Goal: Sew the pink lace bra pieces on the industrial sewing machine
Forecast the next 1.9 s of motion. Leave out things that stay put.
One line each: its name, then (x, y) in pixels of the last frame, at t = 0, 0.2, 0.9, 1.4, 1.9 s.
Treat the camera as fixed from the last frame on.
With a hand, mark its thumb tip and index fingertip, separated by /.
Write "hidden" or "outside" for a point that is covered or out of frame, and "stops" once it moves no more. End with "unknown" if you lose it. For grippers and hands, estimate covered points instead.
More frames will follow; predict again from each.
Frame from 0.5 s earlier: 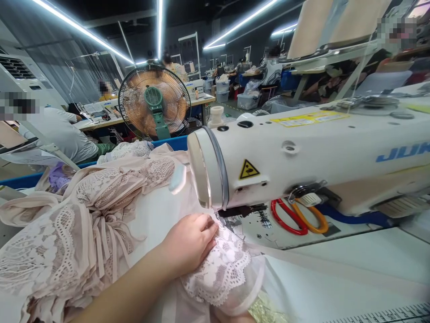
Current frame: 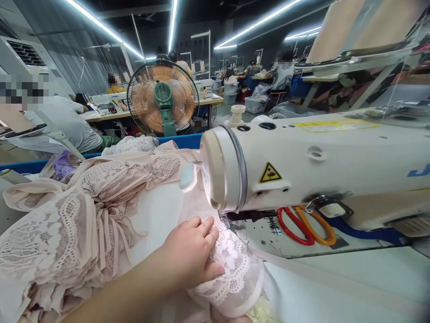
left hand: (225, 272)/(217, 230) (215, 273)/(216, 230) (246, 298)/(229, 257) (243, 286)/(229, 255) (246, 296)/(229, 255)

